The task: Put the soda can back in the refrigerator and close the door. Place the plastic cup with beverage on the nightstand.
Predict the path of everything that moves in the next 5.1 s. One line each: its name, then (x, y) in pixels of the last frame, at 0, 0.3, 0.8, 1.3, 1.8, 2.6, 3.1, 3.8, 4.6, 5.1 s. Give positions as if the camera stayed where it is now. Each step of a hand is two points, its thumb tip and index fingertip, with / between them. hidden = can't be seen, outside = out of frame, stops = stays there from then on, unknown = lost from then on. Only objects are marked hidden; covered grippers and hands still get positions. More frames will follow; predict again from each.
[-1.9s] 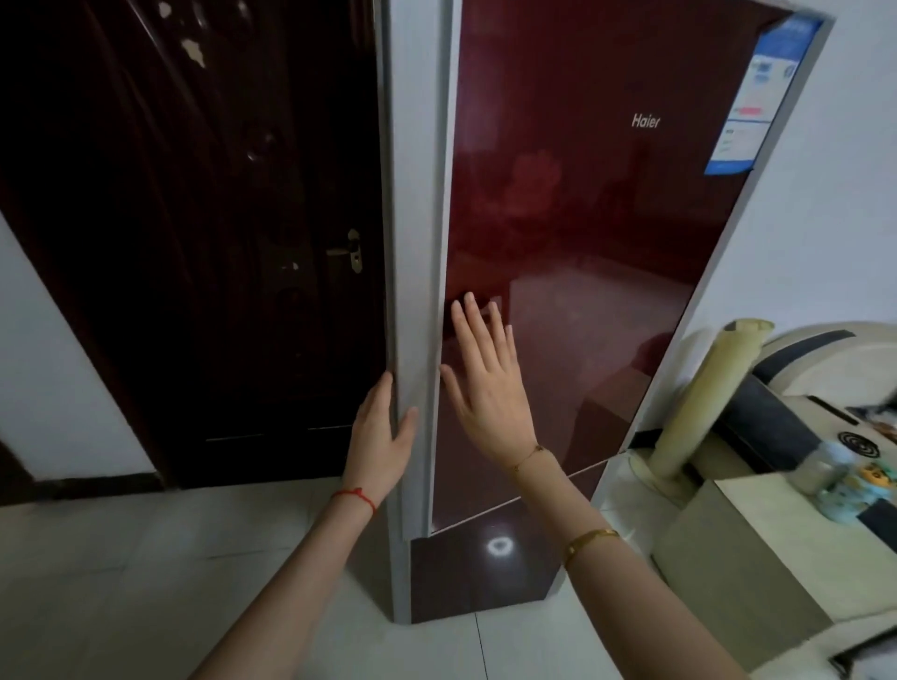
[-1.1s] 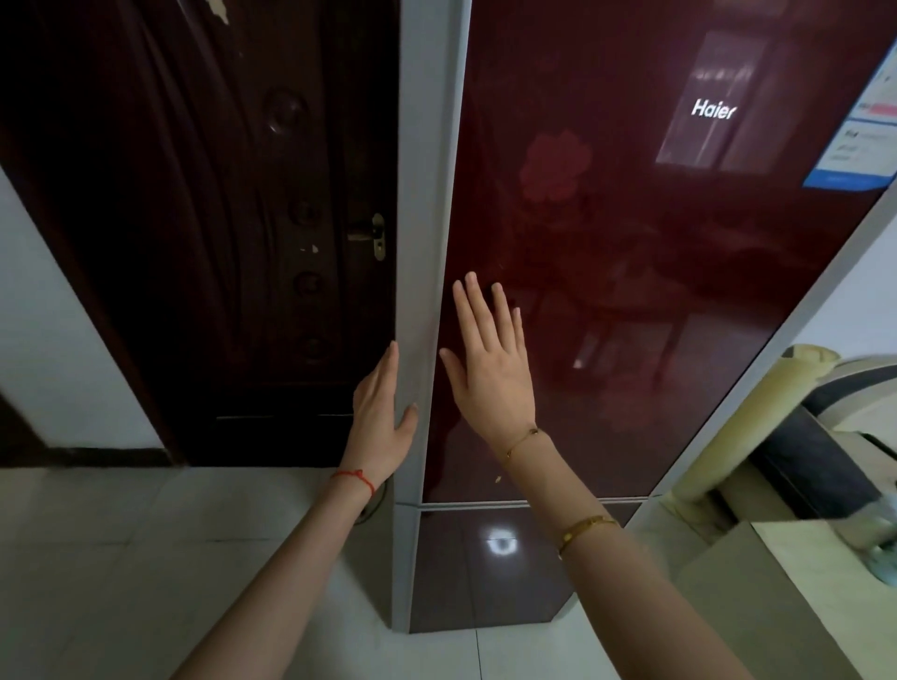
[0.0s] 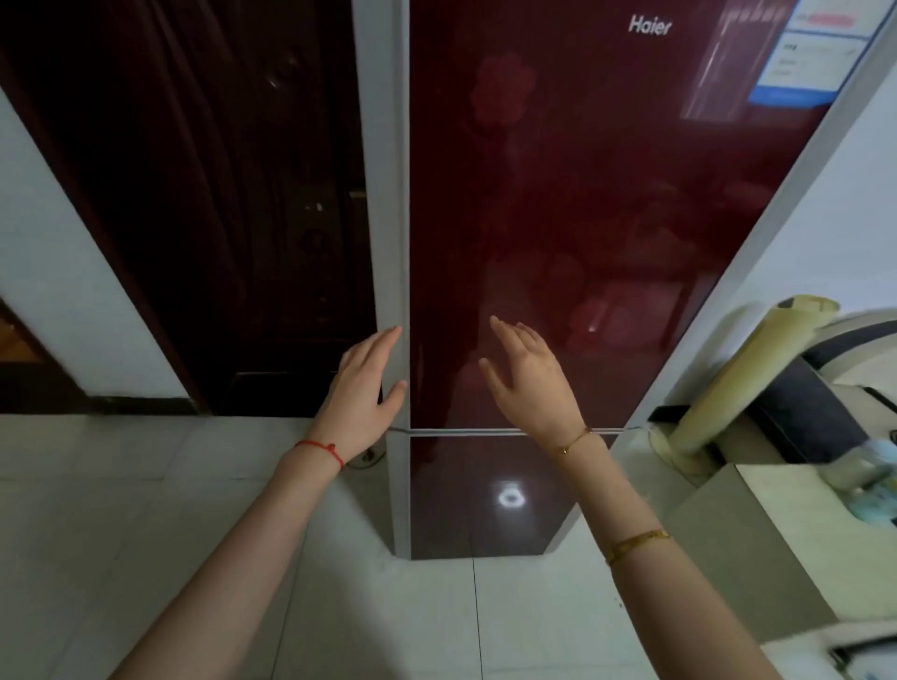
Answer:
left hand: (405, 377)/(396, 320) (451, 417)/(453, 363) (471, 503)/(489, 447) outside/(597, 641) outside unknown
right hand: (486, 360)/(497, 319) (553, 413)/(563, 374) (633, 555)/(660, 513) outside unknown

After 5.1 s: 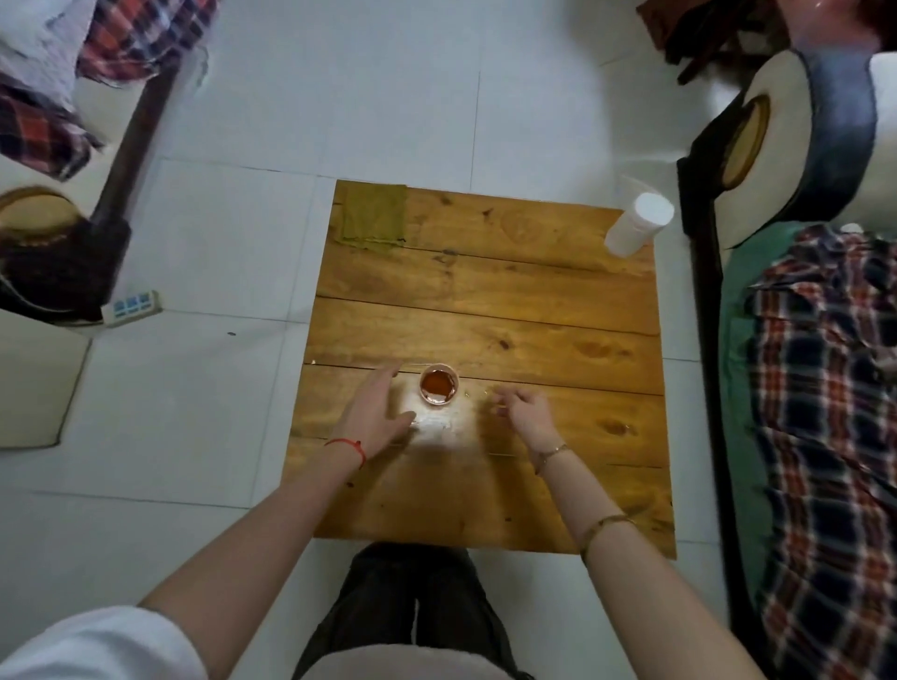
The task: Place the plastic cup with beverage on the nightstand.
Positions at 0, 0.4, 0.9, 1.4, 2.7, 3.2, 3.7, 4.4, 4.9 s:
clear plastic cup of brown drink: (439, 384) (437, 386) (441, 384) (430, 381) outside outside outside outside outside
left hand: (417, 415)/(402, 360) (443, 413)/(417, 367) (454, 402)/(435, 372) (443, 415)/(426, 358) outside outside outside outside outside
right hand: (508, 401)/(491, 394) (471, 411)/(456, 404) (467, 401)/(454, 396) (455, 403)/(441, 404) outside outside outside outside outside

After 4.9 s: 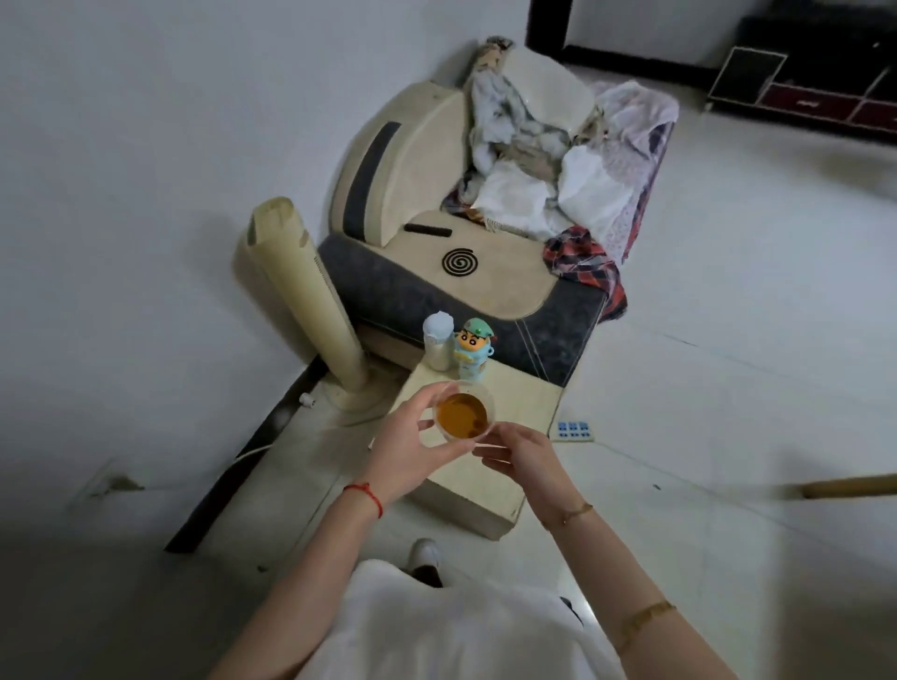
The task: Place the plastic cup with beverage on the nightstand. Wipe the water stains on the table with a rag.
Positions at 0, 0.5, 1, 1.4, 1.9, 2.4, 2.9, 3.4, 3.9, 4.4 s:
clear plastic cup of brown drink: (462, 414) (463, 377) (463, 380) (468, 403) (471, 420) (468, 426) stops
left hand: (475, 441)/(459, 383) (465, 399)/(465, 355) (466, 396)/(462, 364) (471, 418)/(468, 390) (473, 433)/(470, 406) (469, 441)/(464, 408) (440, 411)/(441, 380) (455, 387)/(466, 353) (522, 429)/(545, 396) outside/(815, 657)
right hand: (502, 431)/(476, 432) (494, 402)/(477, 401) (489, 397)/(476, 397) (485, 421)/(476, 418) (487, 435)/(478, 431) (484, 442)/(477, 436) (501, 420)/(515, 410) (527, 410)/(546, 395) (632, 509)/(664, 494) outside

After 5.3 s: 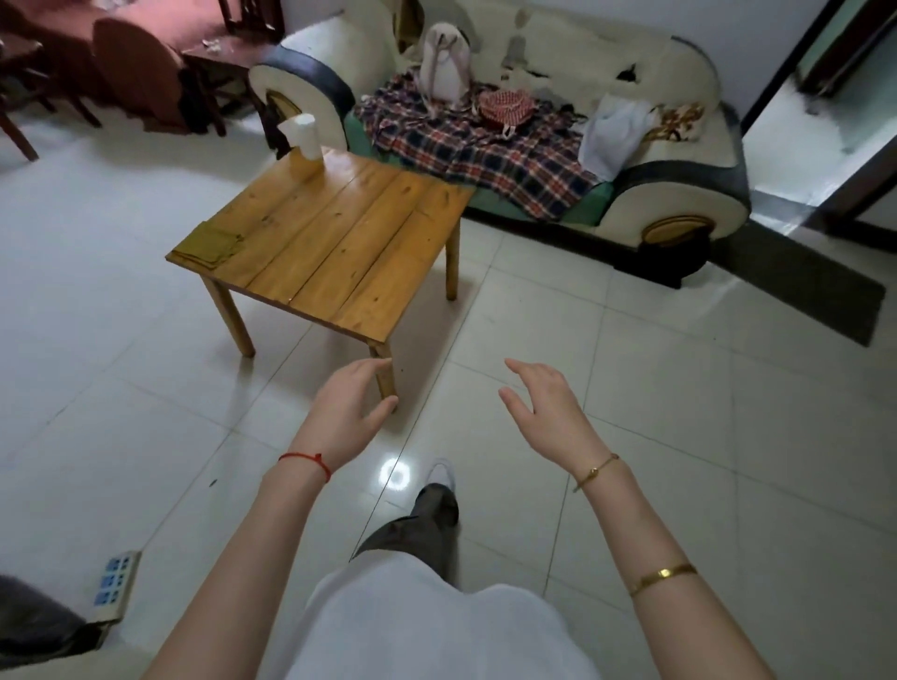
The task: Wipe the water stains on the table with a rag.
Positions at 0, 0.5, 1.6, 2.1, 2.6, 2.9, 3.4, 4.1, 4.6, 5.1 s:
olive green rag: (207, 245) (207, 245) (207, 245) (207, 245) (207, 245) (207, 245) (207, 245) (208, 243) (231, 233) (283, 221)
left hand: (395, 396)/(390, 357) (448, 225)/(446, 200) (440, 124)/(418, 114) (388, 149)/(363, 145) (317, 146)/(298, 144) (277, 164)/(268, 165) (208, 226)/(205, 233) (210, 250)/(209, 260) (233, 243)/(232, 244) (283, 231)/(274, 231)
right hand: (503, 388)/(509, 361) (530, 208)/(533, 197) (470, 97)/(458, 94) (413, 116)/(399, 117) (350, 112)/(339, 115) (315, 131)/(310, 139) (239, 187)/(245, 196) (227, 234)/(233, 232) (239, 220)/(237, 220) (286, 207)/(283, 214)

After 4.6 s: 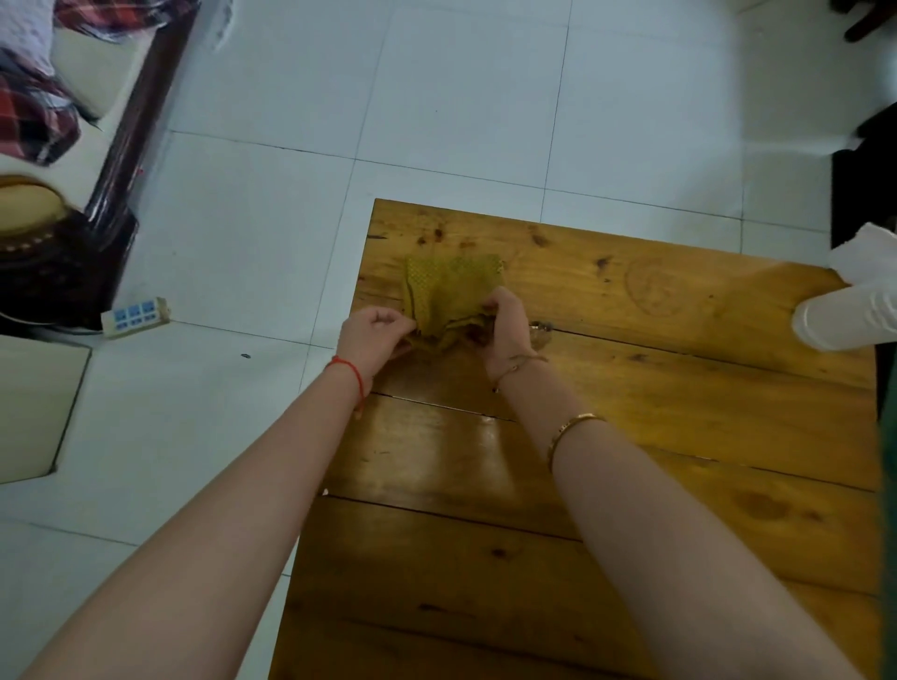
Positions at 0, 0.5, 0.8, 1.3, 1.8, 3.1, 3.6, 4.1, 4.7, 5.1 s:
olive green rag: (451, 297) (512, 408) (583, 512) (714, 595) (712, 604) (668, 572) (615, 569) (618, 545) (679, 511) (587, 492)
left hand: (414, 324)/(409, 322) (461, 438)/(463, 407) (526, 529)/(526, 490) (532, 589)/(530, 534) (538, 617)/(532, 560) (508, 604)/(511, 555) (506, 603)/(504, 551) stops
right hand: (477, 306)/(473, 303) (540, 413)/(527, 400) (607, 512)/(619, 486) (748, 623)/(767, 595) (750, 654)/(783, 618) (637, 581)/(654, 536) (586, 588)/(595, 540) (590, 556)/(601, 509) (643, 509)/(671, 474) (562, 513)/(573, 468)

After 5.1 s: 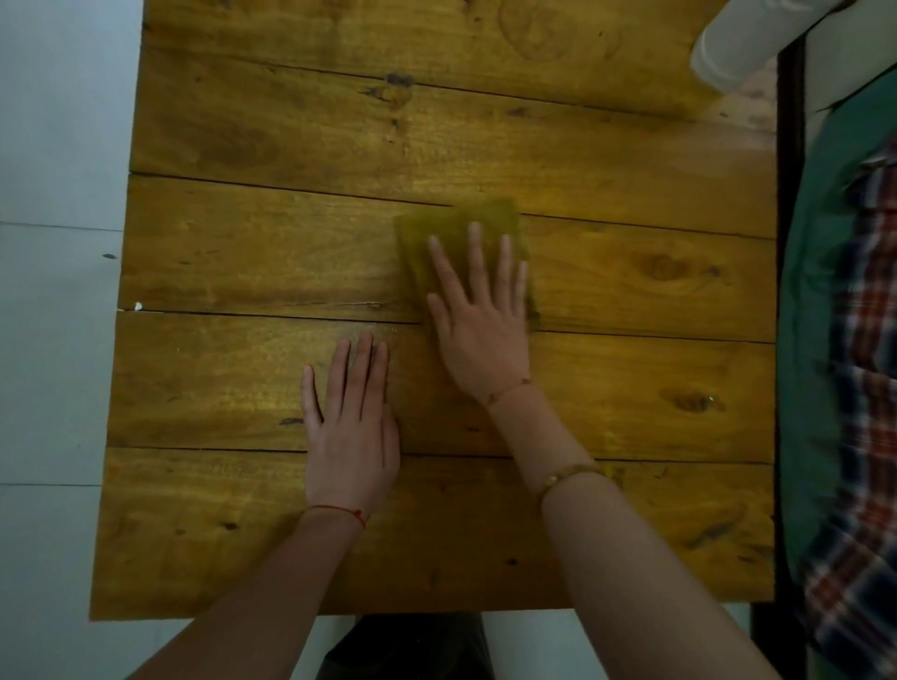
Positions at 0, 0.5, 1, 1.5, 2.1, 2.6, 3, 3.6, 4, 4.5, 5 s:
olive green rag: (464, 264) (451, 338) (467, 394) (580, 461) (511, 360) (493, 285) (419, 238) (443, 286) (536, 325) (441, 463) (511, 500)
left hand: (381, 405)/(373, 346) (378, 402)/(366, 347) (341, 426)/(324, 368) (338, 467)/(322, 408) (339, 356)/(330, 297) (345, 340)/(335, 282) (344, 341)/(334, 282) (346, 341)/(336, 284) (342, 346)/(332, 292) (355, 476)/(348, 419) (458, 520)/(437, 505)
right hand: (438, 292)/(447, 240) (414, 365)/(424, 311) (422, 420)/(441, 365) (535, 471)/(565, 424) (471, 378)/(497, 325) (457, 308)/(477, 255) (379, 275)/(388, 219) (411, 320)/(419, 266) (490, 339)/(516, 291) (409, 503)/(416, 445) (575, 513)/(588, 500)

